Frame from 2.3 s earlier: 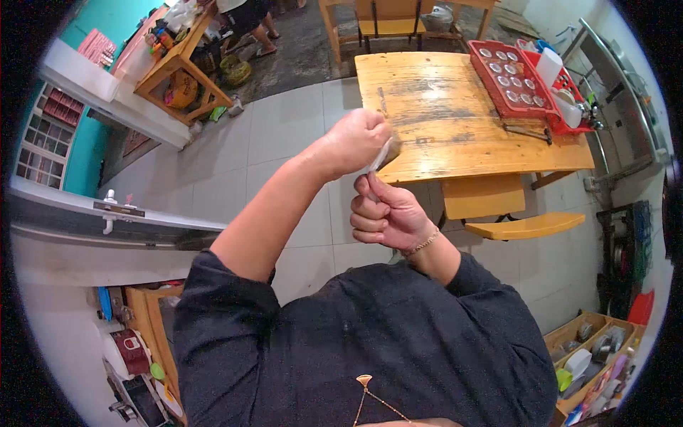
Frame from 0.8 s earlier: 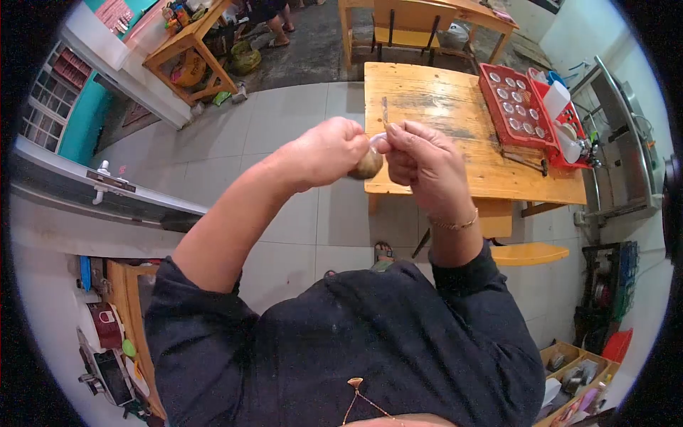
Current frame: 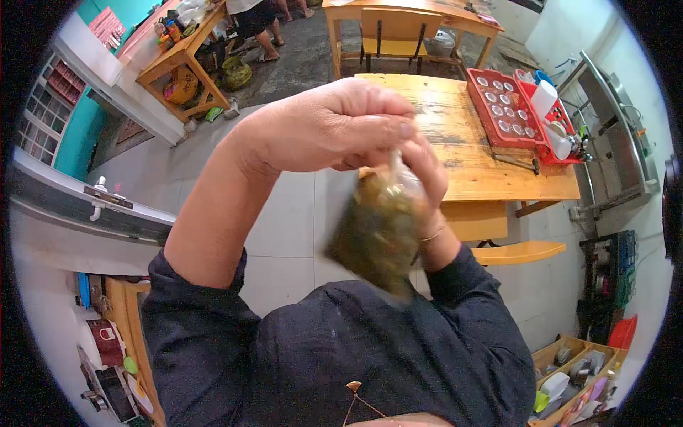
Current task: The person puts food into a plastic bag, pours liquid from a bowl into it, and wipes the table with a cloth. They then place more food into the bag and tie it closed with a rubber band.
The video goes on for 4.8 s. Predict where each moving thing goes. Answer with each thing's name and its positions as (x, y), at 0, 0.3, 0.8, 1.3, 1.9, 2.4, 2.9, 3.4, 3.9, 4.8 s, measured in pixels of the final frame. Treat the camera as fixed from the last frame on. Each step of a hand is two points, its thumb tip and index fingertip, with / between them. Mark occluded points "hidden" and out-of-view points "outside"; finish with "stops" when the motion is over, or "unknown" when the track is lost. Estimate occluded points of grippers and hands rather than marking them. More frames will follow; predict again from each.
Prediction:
small clear plastic bag of green food: (378, 230) (371, 162) (411, 169) (402, 155) (390, 149) (404, 143) stops
left hand: (416, 127)/(391, 152) (367, 131)/(356, 144) (411, 145)/(406, 154) (401, 144)/(407, 152) (394, 141)/(400, 146) (403, 140)/(400, 145) (409, 139)/(409, 139) (409, 140)/(408, 141) (408, 142)/(407, 142) (408, 148)/(407, 147)
right hand: (383, 158)/(387, 143) (378, 141)/(375, 147) (419, 150)/(417, 155) (409, 141)/(409, 145) (396, 147)/(397, 144) (408, 138)/(407, 140) (411, 136)/(411, 137) (414, 134)/(410, 136) (416, 132)/(412, 135) (415, 138)/(411, 140)

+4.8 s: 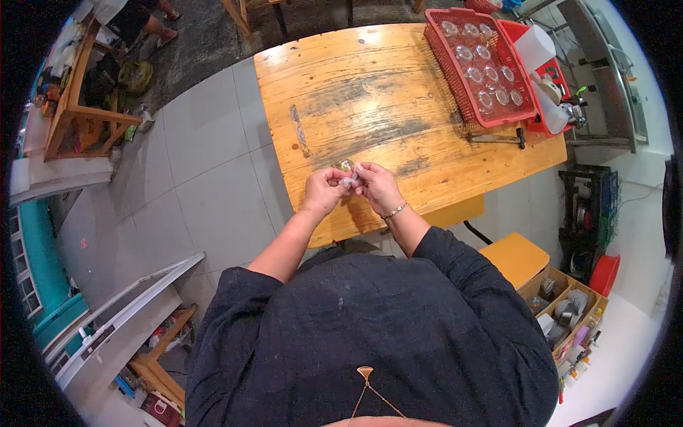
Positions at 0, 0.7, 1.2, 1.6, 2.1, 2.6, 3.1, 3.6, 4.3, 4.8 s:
left hand: (350, 181)/(348, 178) (349, 182)/(347, 180) (357, 184)/(355, 185) (349, 186)/(346, 183) (350, 179)/(347, 188) (349, 187)/(345, 192) (347, 180)/(345, 182) (352, 179)/(350, 182) (350, 186)/(344, 172) (342, 183)/(341, 176)
right hand: (358, 165)/(353, 169) (348, 179)/(345, 185) (353, 185)/(350, 192) (355, 180)/(351, 188) (353, 178)/(348, 179) (349, 190)/(353, 186) (357, 183)/(361, 183) (358, 180)/(361, 179) (355, 181)/(352, 177) (356, 175)/(354, 177)

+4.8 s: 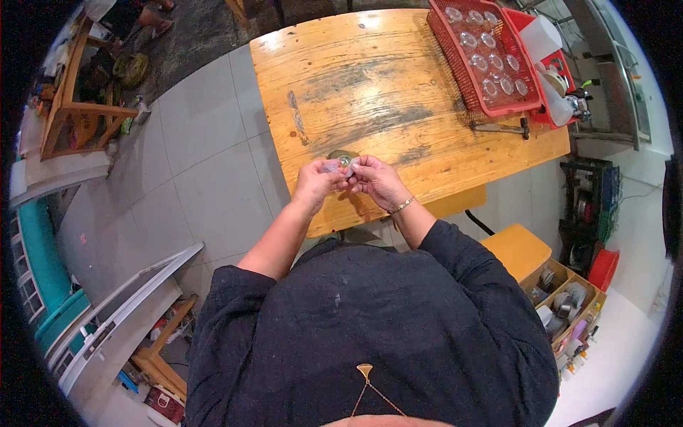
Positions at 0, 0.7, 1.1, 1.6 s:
left hand: (342, 172)/(340, 165) (343, 176)/(338, 169) (340, 178)/(344, 178) (337, 178)/(337, 173)
right hand: (356, 164)/(354, 165) (353, 169)/(350, 171) (347, 178)/(346, 175) (349, 177)/(348, 177)

